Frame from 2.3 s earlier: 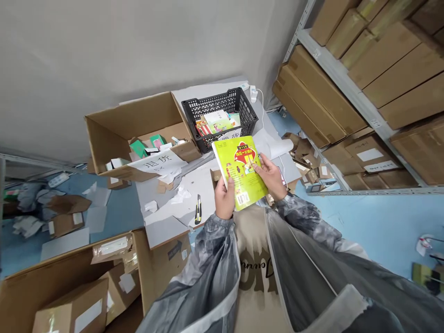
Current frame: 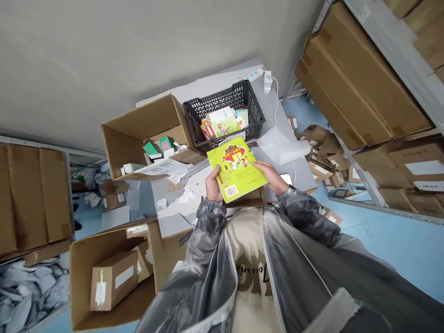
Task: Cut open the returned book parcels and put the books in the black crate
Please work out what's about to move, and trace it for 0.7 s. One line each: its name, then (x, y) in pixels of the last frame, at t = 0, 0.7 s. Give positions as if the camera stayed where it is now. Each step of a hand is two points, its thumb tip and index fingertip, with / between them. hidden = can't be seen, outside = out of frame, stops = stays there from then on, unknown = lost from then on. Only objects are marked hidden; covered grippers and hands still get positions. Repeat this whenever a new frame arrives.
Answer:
yellow-green children's book: (237, 169) (219, 121)
left hand: (220, 164)/(226, 160) (197, 154)/(202, 145)
right hand: (248, 162)/(247, 165) (266, 125)/(248, 124)

